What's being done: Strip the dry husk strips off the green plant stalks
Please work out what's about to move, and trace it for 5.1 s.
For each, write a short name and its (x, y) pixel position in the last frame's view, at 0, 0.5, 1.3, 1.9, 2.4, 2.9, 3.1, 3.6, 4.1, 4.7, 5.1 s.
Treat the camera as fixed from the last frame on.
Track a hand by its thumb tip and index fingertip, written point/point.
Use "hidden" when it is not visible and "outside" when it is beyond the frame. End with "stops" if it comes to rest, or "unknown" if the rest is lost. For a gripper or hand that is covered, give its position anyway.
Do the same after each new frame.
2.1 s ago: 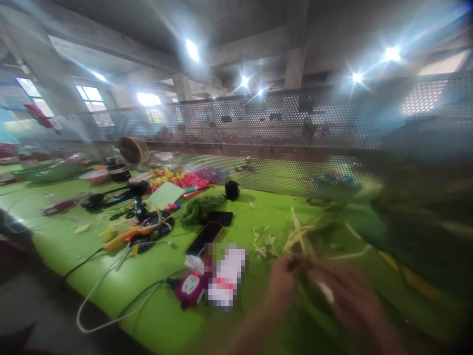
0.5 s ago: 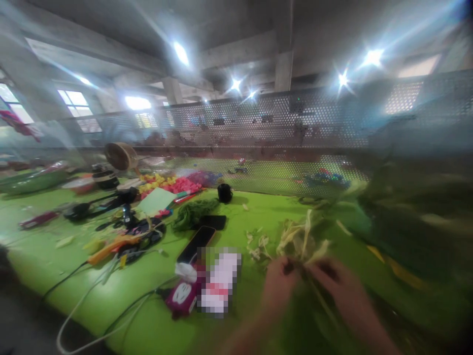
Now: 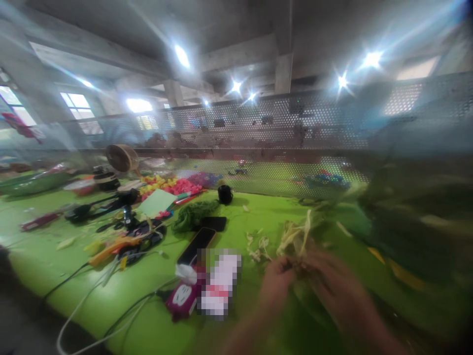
left hand: (305, 269)/(303, 266) (307, 272)/(304, 270) (308, 282)/(308, 280) (308, 280)/(307, 278) (306, 282)/(306, 281) (304, 281)/(304, 280) (306, 284)/(306, 280) (299, 275)/(298, 271) (299, 263)/(299, 266) (302, 273)/(308, 273) (302, 273)/(308, 272)

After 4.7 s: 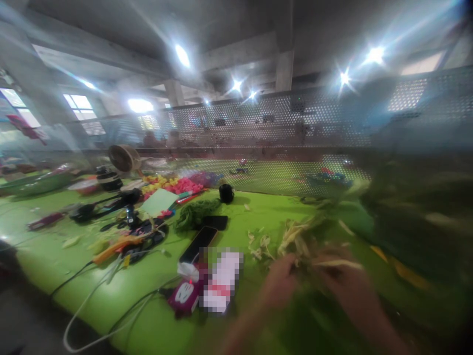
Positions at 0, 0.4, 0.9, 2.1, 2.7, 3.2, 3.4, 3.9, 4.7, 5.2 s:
left hand: (304, 271)/(309, 271) (304, 271)/(309, 271) (308, 272)/(305, 272) (296, 277)/(302, 280) (303, 276)/(306, 277) (297, 262)/(300, 265) (295, 259)/(298, 263) (299, 263)/(300, 268) (303, 266)/(304, 270) (298, 271)/(304, 273)

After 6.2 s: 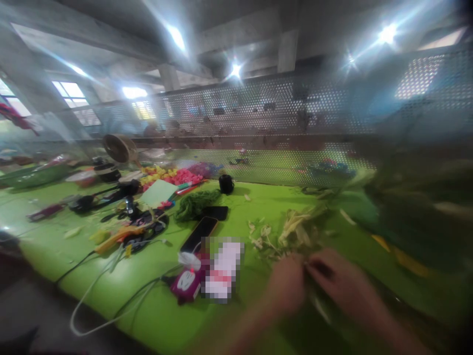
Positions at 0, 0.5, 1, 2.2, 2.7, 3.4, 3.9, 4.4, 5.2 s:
green plant stalk with pale husk strips: (306, 262) (327, 282) (320, 274) (304, 252) (299, 251) (316, 266) (293, 247) (289, 244) (297, 246)
left hand: (304, 275)/(307, 272) (316, 299)/(322, 300) (329, 281)/(329, 282) (308, 254)/(306, 261) (303, 252)/(305, 255) (327, 281)/(328, 284) (291, 243)/(291, 243) unknown
right hand: (311, 266)/(309, 269) (335, 244)/(334, 249) (341, 235)/(329, 232) (320, 260)/(313, 253) (321, 270)/(304, 261) (320, 253)/(317, 255) (300, 273)/(297, 269) (300, 285)/(297, 295) (316, 257)/(314, 262)

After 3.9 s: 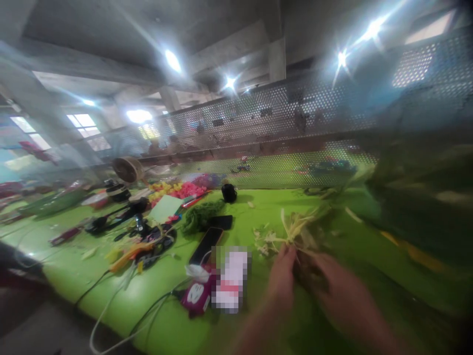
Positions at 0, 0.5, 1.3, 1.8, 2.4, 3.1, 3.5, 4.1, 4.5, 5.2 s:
green plant stalk with pale husk strips: (298, 251) (294, 249) (302, 250) (315, 261) (315, 264) (320, 271) (312, 256) (311, 256) (317, 259) (309, 251)
right hand: (307, 277)/(305, 274) (309, 290)/(307, 301) (322, 260)/(321, 265) (321, 256)/(325, 267) (320, 259)/(320, 264) (321, 263)/(322, 272) (320, 256)/(322, 260) (321, 257)/(323, 266) (320, 257)/(318, 260) (327, 250)/(324, 250)

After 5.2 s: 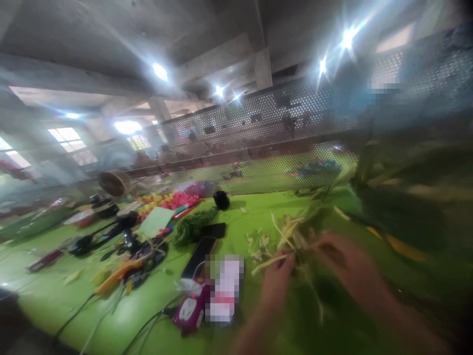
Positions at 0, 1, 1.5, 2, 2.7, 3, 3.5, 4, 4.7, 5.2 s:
green plant stalk with pale husk strips: (299, 253) (304, 253) (302, 255) (303, 257) (303, 255) (305, 257) (306, 261) (291, 252) (289, 256) (300, 260)
left hand: (294, 256)/(296, 256) (290, 250)/(297, 253) (298, 263)/(299, 262) (302, 260)/(301, 263) (304, 263)/(305, 261) (303, 268)/(305, 268) (311, 269)/(310, 265) (289, 251)/(289, 251) (292, 253)/(292, 254) (305, 260)/(306, 258)
right hand: (315, 250)/(313, 251) (311, 257)/(312, 263) (309, 264)/(307, 270) (308, 264)/(309, 272) (307, 255)/(303, 259) (310, 259)/(306, 266) (307, 261)/(306, 267) (311, 261)/(303, 249) (301, 295)/(286, 294) (311, 258)/(309, 259)

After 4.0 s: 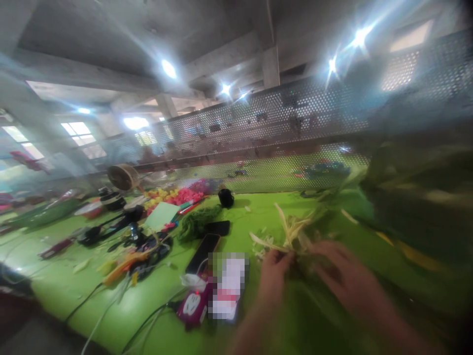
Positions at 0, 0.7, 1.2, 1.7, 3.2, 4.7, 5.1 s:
green plant stalk with pale husk strips: (297, 253) (294, 257) (306, 262) (307, 261) (305, 260) (308, 269) (310, 263)
left hand: (295, 252)/(294, 252) (298, 255)/(297, 256) (312, 262)/(312, 261) (313, 265)/(312, 264) (303, 261)/(309, 263) (309, 285)/(315, 282) (318, 273)/(316, 269)
right hand: (318, 264)/(309, 251) (306, 297)/(291, 296) (319, 261)/(316, 262) (317, 260)/(318, 263) (312, 267)/(312, 272) (310, 270)/(316, 274) (314, 261)/(319, 265)

